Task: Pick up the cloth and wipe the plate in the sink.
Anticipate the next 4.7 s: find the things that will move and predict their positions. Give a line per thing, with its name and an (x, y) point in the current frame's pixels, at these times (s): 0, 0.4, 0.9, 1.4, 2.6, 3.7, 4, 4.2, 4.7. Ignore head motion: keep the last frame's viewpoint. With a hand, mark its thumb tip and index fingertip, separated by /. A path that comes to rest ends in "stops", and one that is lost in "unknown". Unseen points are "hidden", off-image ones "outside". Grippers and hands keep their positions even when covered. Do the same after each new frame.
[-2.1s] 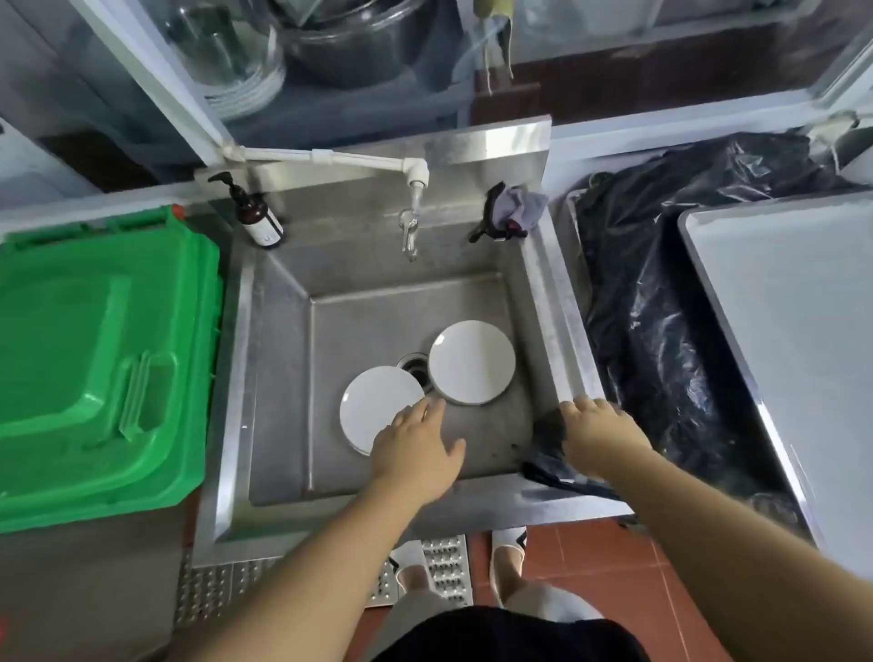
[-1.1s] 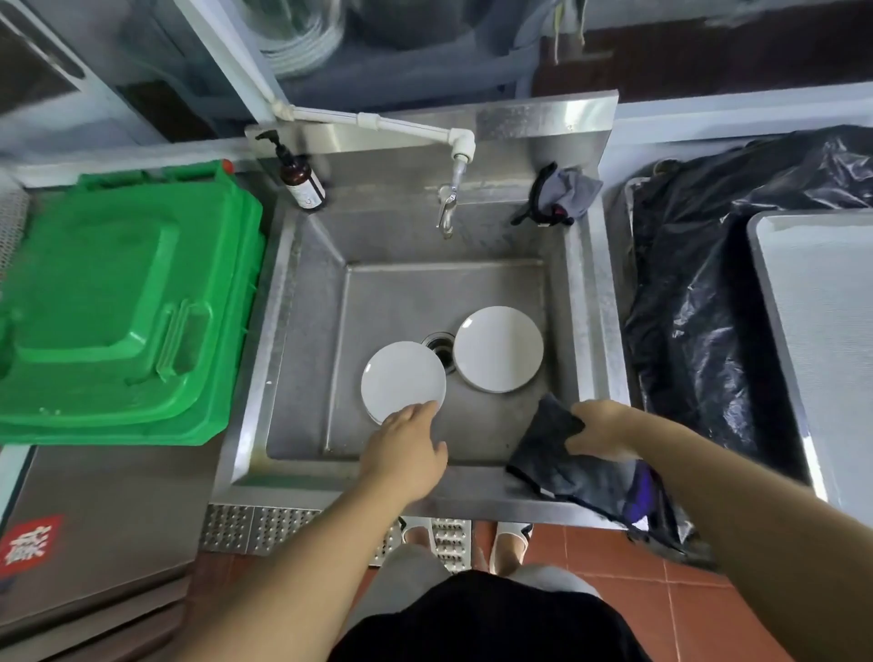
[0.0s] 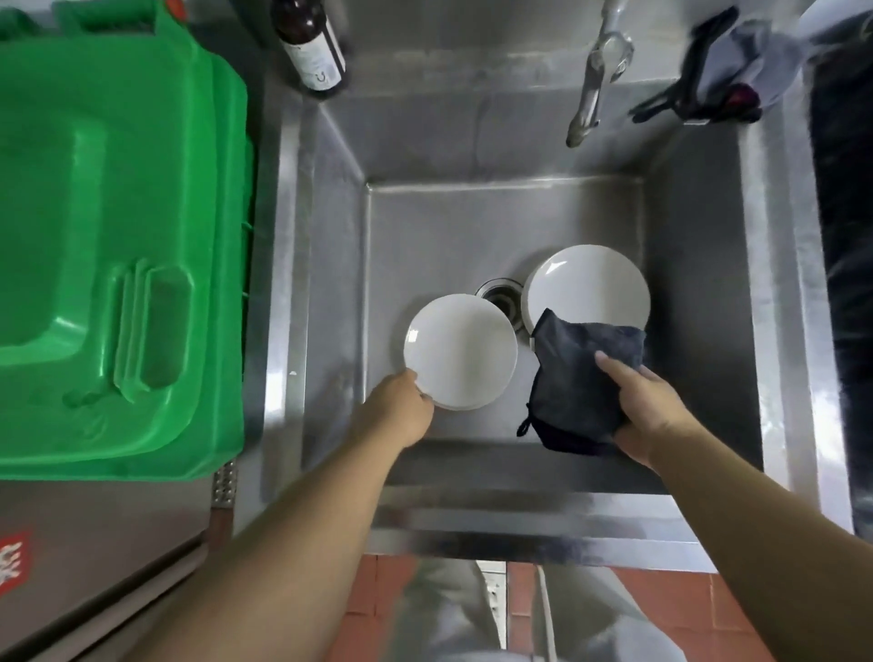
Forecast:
dark grey and purple cloth: (584, 382) (572, 369) (574, 366) (573, 371) (623, 381) hidden hidden hidden hidden
white round plate: (461, 351) (461, 351) (460, 349) (460, 349) (414, 358) outside hidden hidden hidden
left hand: (425, 390)/(417, 378) (409, 364)/(406, 368) (409, 360)/(405, 355) (415, 344)/(405, 340) (397, 377)/(396, 361) (744, 567)/(817, 351) unknown
right hand: (593, 352)/(593, 352) (583, 346)/(584, 344) (587, 350)/(581, 345) (587, 356)/(580, 353) (647, 361)/(644, 354) unknown

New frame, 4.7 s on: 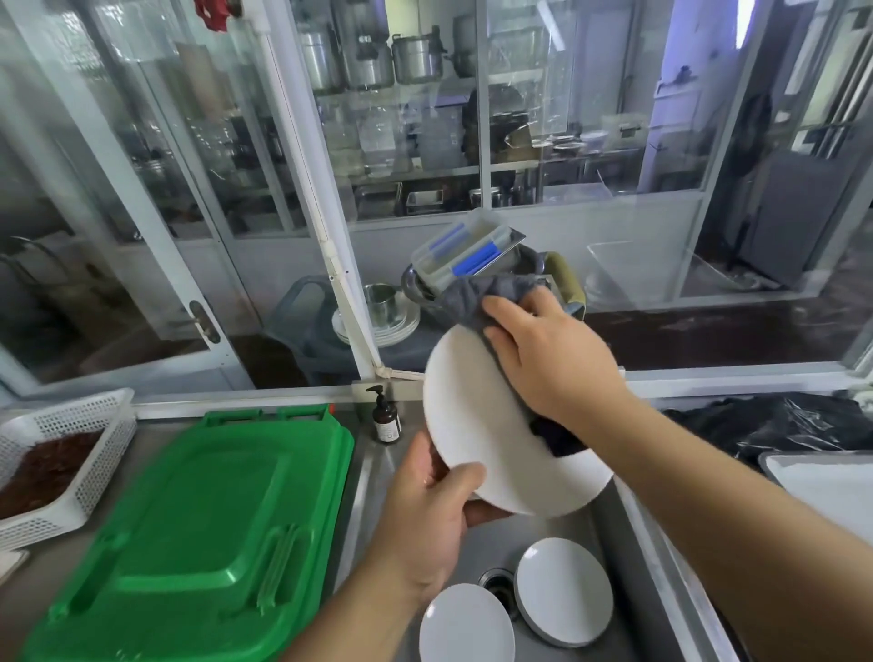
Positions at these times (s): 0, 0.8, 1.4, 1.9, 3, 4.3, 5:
dark grey and purple cloth: (502, 317) (472, 395) (531, 290) (572, 388) (587, 425) (602, 401) (617, 411)
white round plate: (516, 420) (508, 381) (510, 383) (494, 382) (508, 421) (523, 397) (533, 411)
left hand: (485, 475)/(481, 419) (470, 445)/(471, 390) (487, 450)/(473, 388) (463, 443)/(452, 386) (449, 383)/(464, 385) (458, 376)/(476, 381) (458, 390)/(474, 397)
right hand: (490, 327)/(487, 304) (459, 415)/(449, 395) (525, 289)/(532, 273) (553, 311)/(553, 312) (561, 378)/(561, 361) (582, 347)/(576, 333) (596, 361)/(590, 344)

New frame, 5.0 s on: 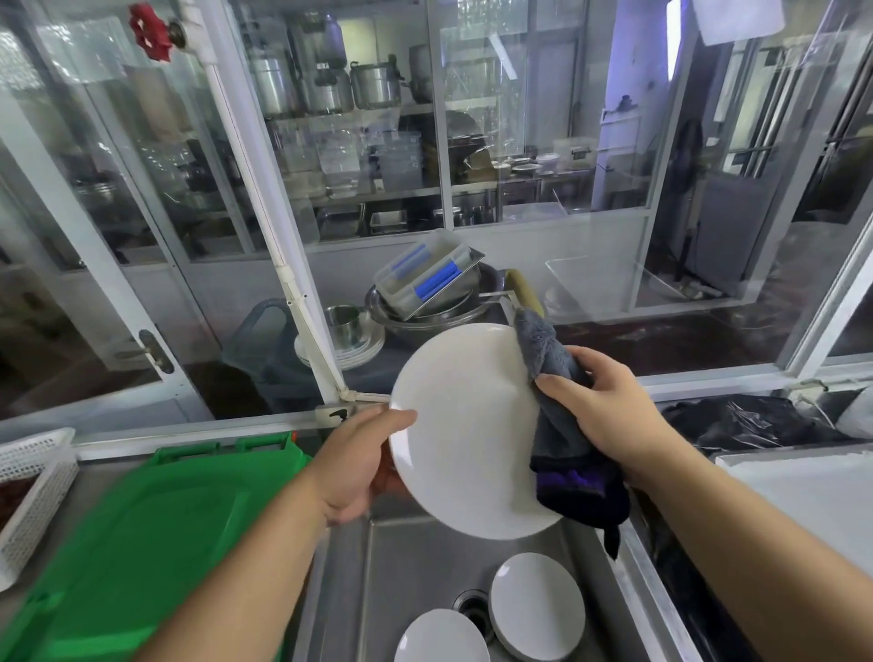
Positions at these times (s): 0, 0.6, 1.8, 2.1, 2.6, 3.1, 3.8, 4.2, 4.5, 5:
dark grey and purple cloth: (566, 426) (536, 438) (467, 375) (509, 317) (503, 423) (522, 461) (538, 460) (539, 504) (568, 500) (556, 370)
white round plate: (487, 431) (472, 400) (517, 411) (488, 385) (488, 367) (503, 402) (501, 385) (483, 416) (464, 411) (484, 430)
left hand: (412, 414)/(429, 420) (425, 409)/(439, 418) (459, 442)/(481, 447) (440, 410)/(456, 426) (464, 426)/(478, 382) (444, 452)/(468, 399) (413, 396)/(444, 405) (433, 416)/(440, 412) (422, 418)/(425, 404) (441, 442)/(445, 420)
right hand: (544, 379)/(538, 362) (534, 391)/(544, 357) (482, 401)/(450, 376) (515, 340)/(501, 306) (513, 379)/(494, 362) (541, 355)/(506, 379) (569, 371)/(533, 367) (550, 400)/(518, 408) (574, 412)/(537, 418) (552, 348)/(540, 324)

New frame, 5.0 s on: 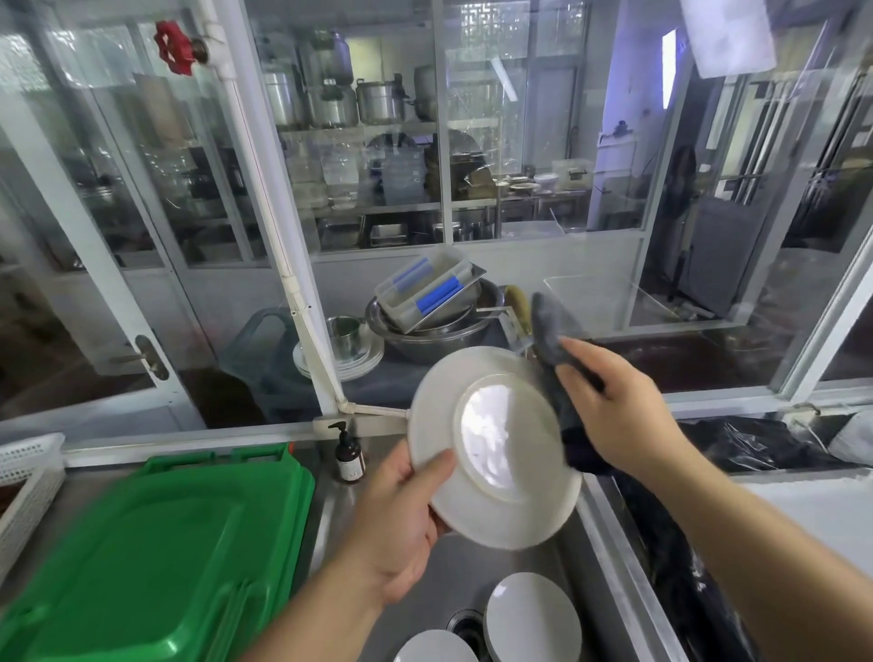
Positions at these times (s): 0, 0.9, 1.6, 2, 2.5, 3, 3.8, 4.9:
dark grey and purple cloth: (566, 389) (569, 406) (593, 451) (591, 439) (600, 467) (599, 447) (611, 449) (599, 430)
white round plate: (495, 448) (488, 432) (492, 452) (502, 457) (505, 455) (504, 449) (511, 450) (507, 409)
left hand: (453, 459)/(456, 436) (452, 454)/(456, 425) (444, 458)/(445, 428) (448, 428)/(465, 418) (451, 431)/(463, 421) (440, 397)/(464, 401) (455, 402)/(472, 399) (456, 425)/(466, 392)
right hand: (562, 367)/(550, 343) (541, 354)/(522, 335) (560, 394)/(543, 398) (584, 352)/(558, 359) (577, 393)/(561, 393) (584, 365)/(564, 364) (583, 366)/(564, 374) (597, 350)/(577, 359)

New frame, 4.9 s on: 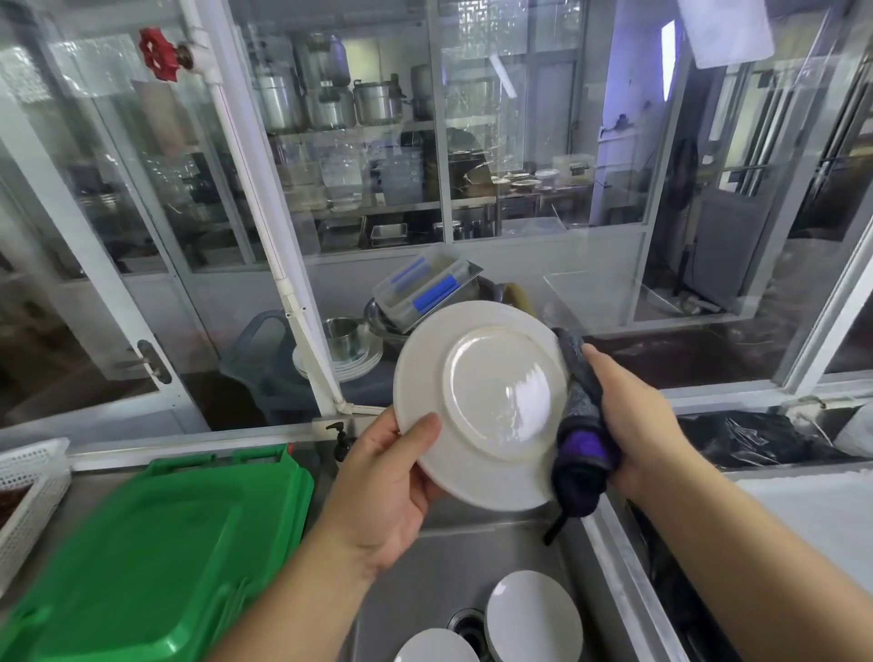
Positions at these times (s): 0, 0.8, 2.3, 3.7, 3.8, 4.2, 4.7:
dark grey and purple cloth: (582, 427) (570, 452) (497, 437) (565, 477) (571, 463) (608, 509) (654, 536)
white round plate: (488, 407) (483, 423) (487, 431) (462, 394) (479, 401) (518, 438) (558, 449)
left hand: (435, 424)/(445, 391) (451, 451)/(460, 420) (460, 457)/(475, 429) (461, 455)/(450, 469) (462, 473)/(435, 497) (434, 510)/(504, 454) (437, 471)/(454, 406)
right hand: (579, 346)/(560, 356) (578, 368)/(573, 386) (489, 452)/(465, 428) (545, 412)/(535, 445) (561, 404)/(536, 423) (614, 368)/(543, 409) (653, 406)/(600, 417)

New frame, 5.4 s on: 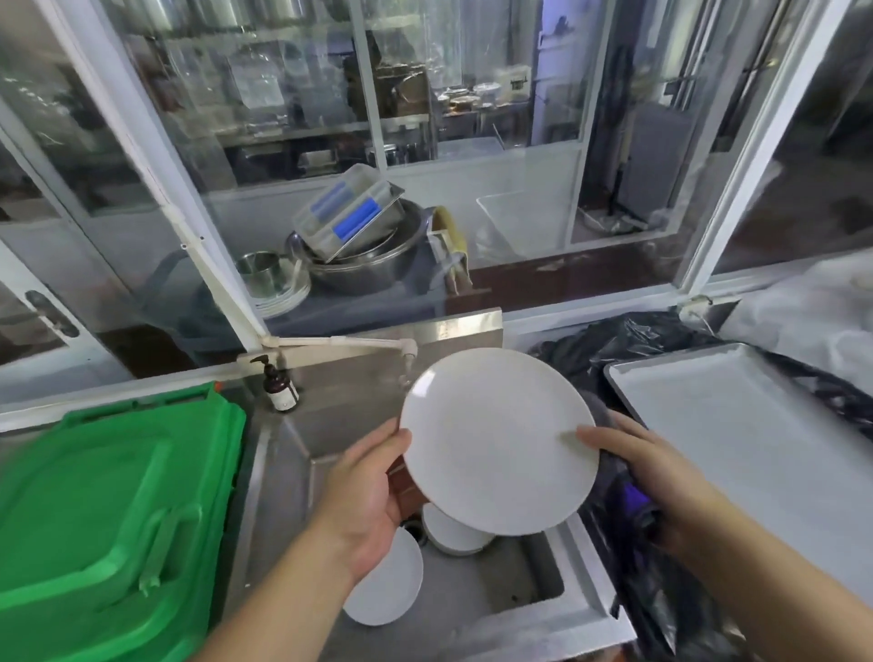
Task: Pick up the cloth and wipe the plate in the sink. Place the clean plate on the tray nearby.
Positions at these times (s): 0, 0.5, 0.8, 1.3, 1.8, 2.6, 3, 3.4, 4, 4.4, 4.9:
dark grey and purple cloth: (621, 491) outside outside outside outside outside (834, 454) (823, 454) (866, 461) (789, 556) outside
white round plate: (499, 440) (705, 576) outside outside outside (777, 443) (751, 436) (747, 440) (756, 443) (756, 443) hidden
left hand: (409, 435)/(427, 416) (588, 521)/(617, 515) (790, 561)/(819, 560) outside (868, 509)/(867, 498) (724, 459)/(720, 445) (700, 448)/(699, 435) (703, 450)/(693, 440) (735, 463)/(749, 457) (657, 622)/(625, 596) outside
right hand: (580, 434)/(565, 417) (834, 620)/(813, 592) outside outside outside (828, 435)/(825, 426) (808, 428)/(800, 419) (810, 436)/(799, 428) (830, 428)/(823, 419) (740, 519)/(706, 487) outside

